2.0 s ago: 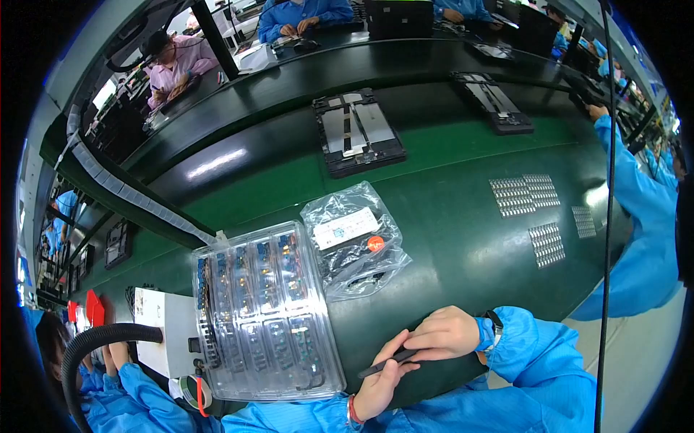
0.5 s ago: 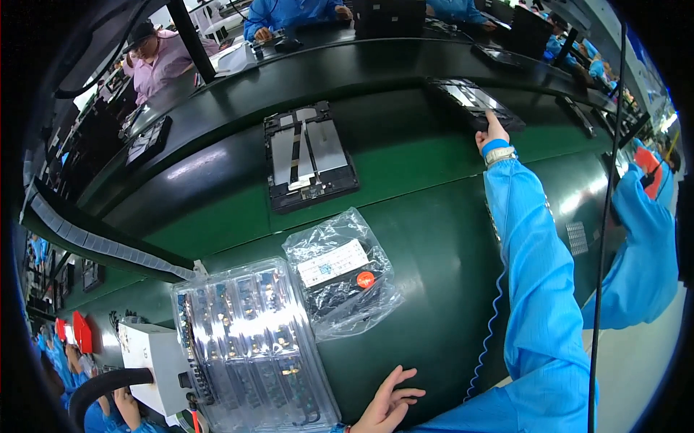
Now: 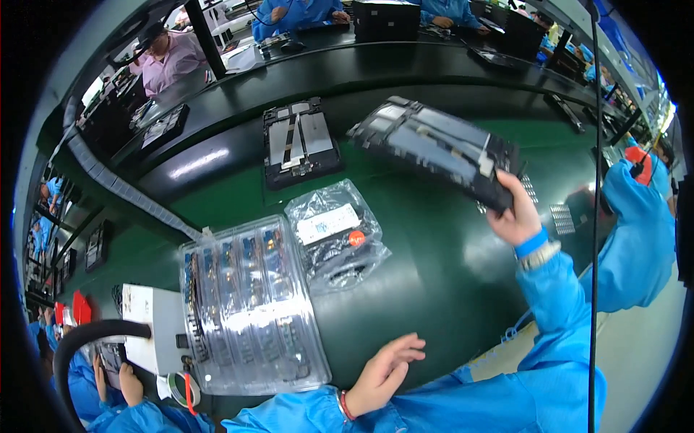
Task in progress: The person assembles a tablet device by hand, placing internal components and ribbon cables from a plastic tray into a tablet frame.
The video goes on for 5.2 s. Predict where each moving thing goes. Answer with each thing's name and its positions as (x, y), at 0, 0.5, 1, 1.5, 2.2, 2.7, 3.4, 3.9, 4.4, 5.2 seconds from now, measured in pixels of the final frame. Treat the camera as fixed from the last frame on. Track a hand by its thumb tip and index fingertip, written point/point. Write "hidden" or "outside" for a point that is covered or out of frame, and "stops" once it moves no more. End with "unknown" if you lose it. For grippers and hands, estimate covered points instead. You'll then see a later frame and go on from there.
black tablet frame with silver panel: (436, 149) (427, 298) (451, 337) (418, 307) (409, 316) (410, 322) stops
black tweezers: hidden hidden hidden hidden (497, 346) (416, 269) (379, 265) (376, 269) (373, 272) (402, 419)
left hand: (405, 364)/(409, 332) (385, 343)/(366, 303) (405, 365)/(400, 320) (420, 386)/(423, 359) (390, 378)/(392, 379) (418, 377)/(408, 359) (411, 367)/(416, 354) (409, 367)/(415, 355) (408, 367)/(415, 353) (343, 432)/(353, 427)
right hand: (499, 170)/(493, 170) (544, 334)/(518, 318) (524, 320)/(495, 312) (455, 345)/(444, 345) (488, 339)/(490, 315) (384, 291)/(381, 278) (361, 272)/(353, 259) unknown

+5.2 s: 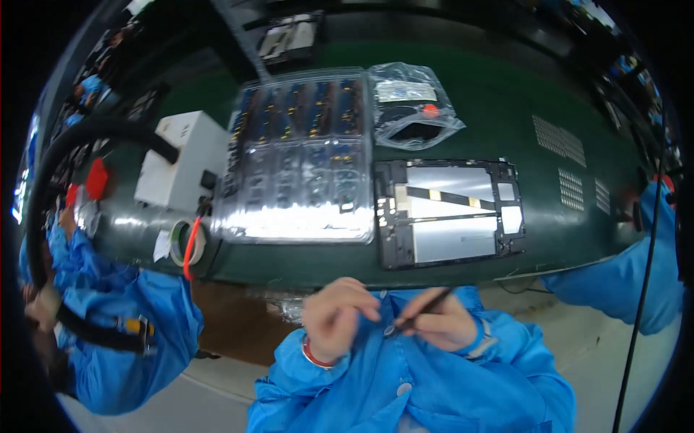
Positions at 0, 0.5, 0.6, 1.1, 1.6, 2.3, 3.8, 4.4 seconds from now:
black tweezers: (425, 307) (197, 309) (190, 310) (460, 292) (497, 151) (496, 171) (526, 159) (534, 253)
small black plastic strip: hidden hidden hidden (388, 330) (457, 163) (456, 166) hidden hidden
left hand: (357, 305)/(370, 301) (180, 312)/(187, 309) (174, 317)/(180, 315) (238, 293)/(259, 294) (453, 198)/(448, 162) (451, 206)/(449, 165) (448, 208)/(446, 165) (378, 284)/(370, 255)
right hand: (421, 322)/(406, 311) (180, 325)/(178, 322) (178, 325)/(177, 329) (437, 312)/(424, 292) (474, 158)/(469, 152) (475, 175)/(473, 162) (504, 162)/(502, 161) (520, 247)/(525, 225)

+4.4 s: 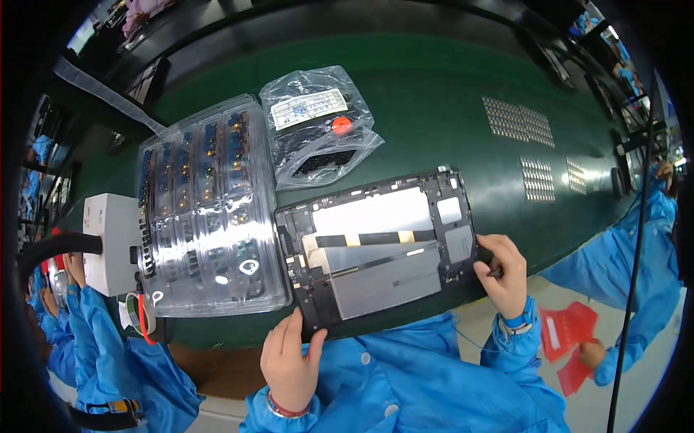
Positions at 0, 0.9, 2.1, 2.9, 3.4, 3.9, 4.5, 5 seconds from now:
black tablet frame with silver panel: (377, 249) (386, 219) (389, 236) stops
black tweezers: (494, 270) (488, 261) (430, 334) (417, 304) (419, 338) (408, 389) (411, 350) (393, 373)
thin black ribbon cable: hidden hidden (141, 197) (366, 263) (365, 278) (338, 364) (350, 320) (328, 353)
left hand: (315, 333)/(296, 309) (319, 336)/(304, 323) (135, 204)/(129, 198) (348, 346)/(357, 344) (345, 322)/(349, 309) (308, 376)/(316, 378) (220, 377)/(217, 373) (289, 341)/(286, 337)
right hand: (477, 264)/(480, 237) (469, 273)/(483, 239) (408, 328)/(402, 309) (370, 313)/(358, 292) (370, 328)/(361, 309) (368, 366)/(357, 362) (369, 346)/(362, 335) (357, 370)/(347, 359)

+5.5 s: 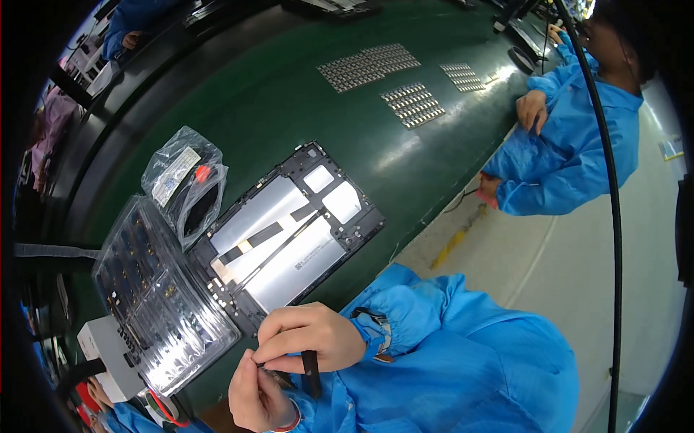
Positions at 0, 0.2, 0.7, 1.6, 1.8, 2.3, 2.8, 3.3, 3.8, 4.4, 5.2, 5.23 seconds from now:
black tweezers: (311, 371) (301, 367) (307, 374) (333, 357) (346, 355) (369, 345) (386, 171) (282, 209) (283, 203) (346, 148) stops
thin black ribbon cable: (260, 365) (255, 358) (249, 364) (273, 367) (285, 363) (304, 353) hidden hidden hidden (287, 184) (277, 176) (278, 176)
left hand: (249, 367)/(239, 356) (246, 362)/(235, 352) (241, 368)/(233, 366) (255, 363)/(246, 365) (198, 364)/(190, 366) (126, 253)/(126, 253) (167, 256)/(149, 235) (234, 230)/(218, 200) (246, 224)/(223, 188) (256, 227)/(241, 180) (260, 232)/(256, 212) (262, 231)/(258, 212)
right hand: (271, 366)/(261, 355) (266, 363)/(257, 355) (269, 371)/(259, 362) (292, 359)/(278, 357) (302, 356)/(290, 356) (318, 343)/(309, 344) (336, 176)/(320, 173) (271, 191)/(259, 188) (274, 200)/(261, 190) (341, 152)/(325, 141) (330, 155)/(322, 137) (331, 154)/(321, 137)

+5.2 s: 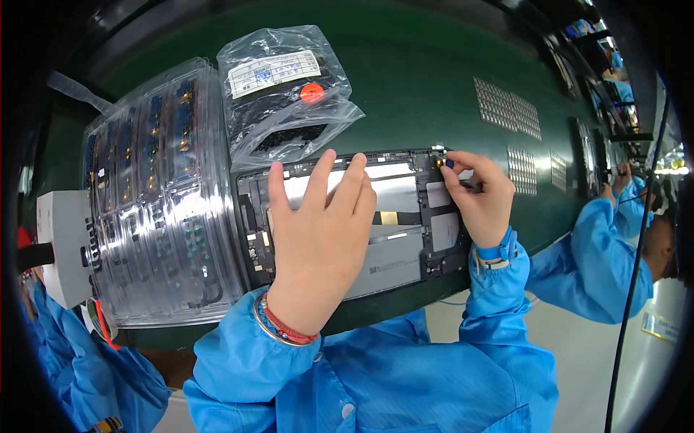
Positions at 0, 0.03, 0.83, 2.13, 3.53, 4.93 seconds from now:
black tablet frame with silver panel: (367, 225) (367, 225) (367, 225) (343, 251) (456, 352) (357, 229)
black tweezers: (468, 183) (468, 184) (463, 169) (351, 221) hidden (482, 204)
thin black ribbon cable: (396, 160) (397, 161) (425, 166) hidden hidden (389, 172)
glossy dark protective sheet: hidden hidden hidden (384, 161) (390, 256) hidden
left hand: (350, 210)/(357, 185) (352, 209)/(359, 186) (373, 203)/(375, 191) (316, 330)/(336, 304) (391, 339)/(440, 339) (290, 351)/(278, 333)
right hand: (449, 173)/(454, 154) (449, 173)/(454, 153) (449, 167)/(452, 148) (380, 206)/(363, 185) (471, 218)/(501, 133) (461, 202)/(454, 162)

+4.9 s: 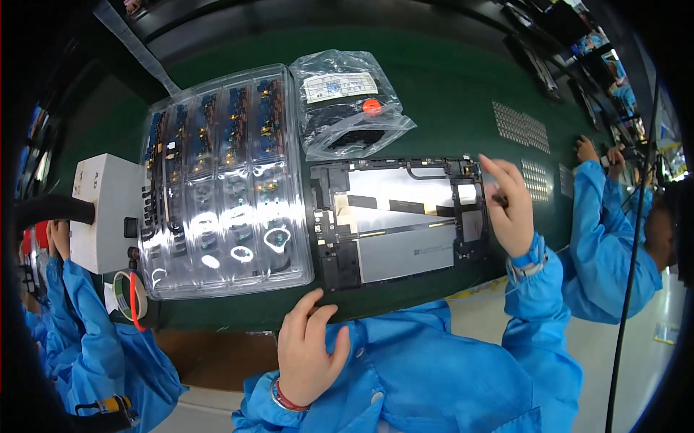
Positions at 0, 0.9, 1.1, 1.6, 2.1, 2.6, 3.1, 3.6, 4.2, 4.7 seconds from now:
black tablet frame with silver panel: (399, 222) (422, 236) (461, 189) outside (219, 37) (179, 17) stops
black tweezers: (499, 198) (536, 243) hidden hidden hidden outside (437, 184) (376, 238) (380, 245) (377, 252)
left hand: (338, 329)/(330, 309) (356, 334)/(337, 293) (355, 337)/(356, 324) (273, 308)/(271, 300) (273, 310)/(270, 300) (288, 310)/(294, 298) (409, 282)/(412, 239) (394, 242)/(393, 202) (406, 245)/(420, 213) (400, 252)/(407, 210)
right hand: (482, 199)/(475, 165) (520, 242)/(510, 214) (549, 205)/(533, 187) outside (258, 25)/(266, 35) outside (427, 199)/(409, 172) (375, 245)/(363, 230) (380, 250)/(371, 231) (386, 254)/(383, 230)

